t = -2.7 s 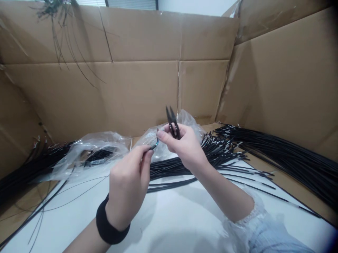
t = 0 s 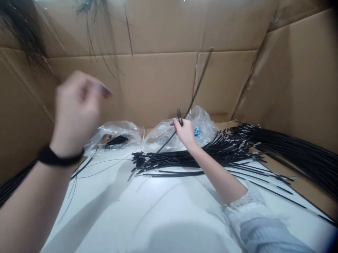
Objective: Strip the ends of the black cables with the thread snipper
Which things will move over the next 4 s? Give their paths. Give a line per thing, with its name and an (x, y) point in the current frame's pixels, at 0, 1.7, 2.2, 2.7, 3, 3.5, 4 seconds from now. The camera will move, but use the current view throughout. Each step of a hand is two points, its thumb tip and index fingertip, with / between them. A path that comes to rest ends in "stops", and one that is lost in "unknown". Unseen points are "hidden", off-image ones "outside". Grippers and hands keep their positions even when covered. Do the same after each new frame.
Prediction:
black thread snipper: (180, 117) (177, 173) (178, 177) (181, 175) (174, 188) (168, 195) (172, 192)
black cable: (182, 121) (49, 198) (55, 194) (62, 188) stops
black cable: (182, 175) (182, 175) (182, 175) (182, 175) (182, 175) (190, 171) (190, 163)
left hand: (115, 111)/(120, 116) (52, 185)/(57, 182) unknown
right hand: (174, 119)/(171, 125) (176, 174)/(175, 179) (179, 178)/(176, 176) (181, 177)/(178, 175) (178, 192)/(176, 186) (173, 194)/(170, 190) (153, 143)/(154, 147)

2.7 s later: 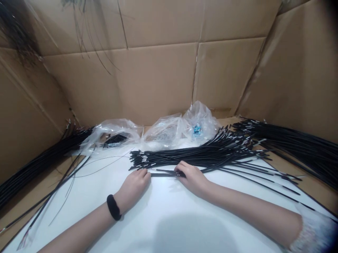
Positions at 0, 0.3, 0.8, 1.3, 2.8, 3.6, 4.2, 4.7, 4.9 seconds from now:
black thread snipper: (178, 174) (170, 187) (164, 195) (167, 192) stops
black cable: (172, 176) (172, 176) (187, 171) (185, 164) (175, 168) (173, 168) (154, 156) (152, 148) (152, 146)
left hand: (147, 179)/(149, 180) (146, 179)/(147, 181) (137, 158)/(137, 160) (144, 137)/(142, 137) (146, 149)/(143, 154) (146, 146)/(143, 146) (141, 139)/(139, 141) (145, 144)/(145, 150) (145, 139)/(143, 138)
right hand: (179, 176)/(176, 174) (175, 192)/(173, 186) (170, 194)/(166, 190) (145, 142)/(147, 147) (144, 144)/(144, 147) (141, 145)/(143, 143) (148, 138)/(151, 142) (152, 135)/(154, 138) (151, 134)/(153, 138)

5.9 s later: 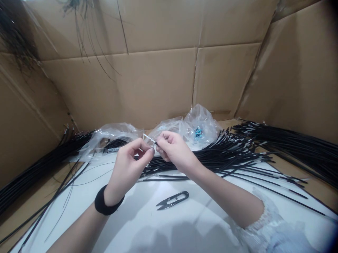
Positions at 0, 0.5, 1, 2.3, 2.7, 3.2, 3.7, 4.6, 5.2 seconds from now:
black thread snipper: (173, 200) (173, 200) (173, 200) (168, 202) (188, 166) (175, 156) (170, 134) (188, 116) (179, 129)
black cable: (182, 170) (179, 172) (179, 171) (201, 185) (193, 196) (196, 200) (186, 185) (186, 196) (185, 192)
left hand: (153, 149)/(149, 156) (149, 145)/(149, 152) (149, 147)/(146, 155) (156, 146)/(159, 152) (163, 156)/(164, 162) (168, 163)/(167, 169) (163, 139)/(160, 134) (161, 126)/(162, 132) (163, 136)/(164, 138)
right hand: (155, 140)/(163, 146) (149, 142)/(155, 152) (152, 141)/(157, 147) (172, 204)/(169, 194) (192, 175)/(185, 171) (176, 159)/(174, 163) (169, 136)/(168, 138) (187, 118)/(186, 120) (175, 132)/(177, 132)

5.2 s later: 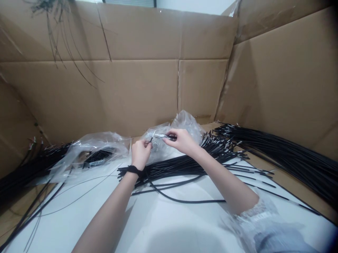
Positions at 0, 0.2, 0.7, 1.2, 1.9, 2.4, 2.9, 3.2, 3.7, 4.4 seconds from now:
black thread snipper: (167, 136) (163, 139) (157, 140) (155, 142) (161, 136) (163, 132) (158, 132) (159, 131) (159, 133) (155, 138)
black cable: (177, 200) (178, 204) (181, 211) (185, 216) (185, 215) (182, 215) (177, 210) (167, 207) (163, 211) (162, 213)
right hand: (164, 139)/(166, 139) (161, 142)/(163, 142) (156, 144)/(160, 143) (156, 146)/(158, 146) (160, 140)/(165, 141) (153, 138)/(160, 139) (151, 138)/(153, 139) (152, 135)/(150, 138) (152, 136)/(153, 139) (156, 141)/(153, 141)

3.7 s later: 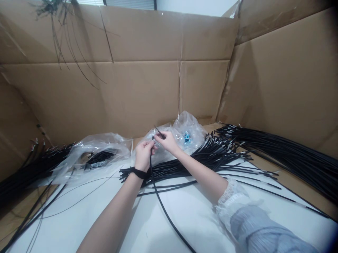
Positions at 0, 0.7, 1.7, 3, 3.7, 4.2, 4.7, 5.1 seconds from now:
black thread snipper: (161, 134) (157, 139) (160, 141) (165, 125) (176, 113) (174, 113) (175, 113) (187, 125)
black cable: (166, 213) (165, 215) (157, 220) (166, 216) (176, 214) (192, 208) (178, 209) (180, 208)
left hand: (155, 142)/(155, 145) (156, 145)/(158, 150) (153, 147)/(153, 152) (156, 140)/(157, 145) (160, 136)/(159, 136) (166, 135)/(171, 142) (166, 134)/(164, 139) (166, 137)/(161, 142)
right hand: (154, 137)/(155, 139) (158, 142)/(155, 142) (157, 143)/(163, 147) (156, 129)/(158, 133) (163, 121)/(166, 123) (164, 122)/(175, 128) (166, 119)/(170, 123) (188, 131)/(188, 131)

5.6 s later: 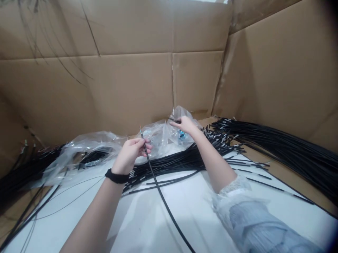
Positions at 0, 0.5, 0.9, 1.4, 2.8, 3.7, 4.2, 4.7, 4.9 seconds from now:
black thread snipper: (176, 121) (154, 139) (153, 142) (153, 139) (159, 116) (168, 110) (163, 117) (161, 127) (156, 131)
left hand: (148, 139)/(151, 143) (148, 145)/(149, 149) (150, 149)/(148, 154) (148, 147)/(146, 153) (155, 140)/(152, 147) (160, 142)/(161, 153) (157, 140)/(160, 150) (146, 136)/(151, 141) (146, 137)/(150, 142)
right hand: (171, 125)/(177, 129) (152, 141)/(155, 143) (150, 144)/(156, 146) (151, 141)/(156, 144) (148, 124)/(151, 126) (157, 121)/(163, 126) (149, 128)/(153, 131) (153, 128)/(160, 134) (150, 133)/(157, 137)

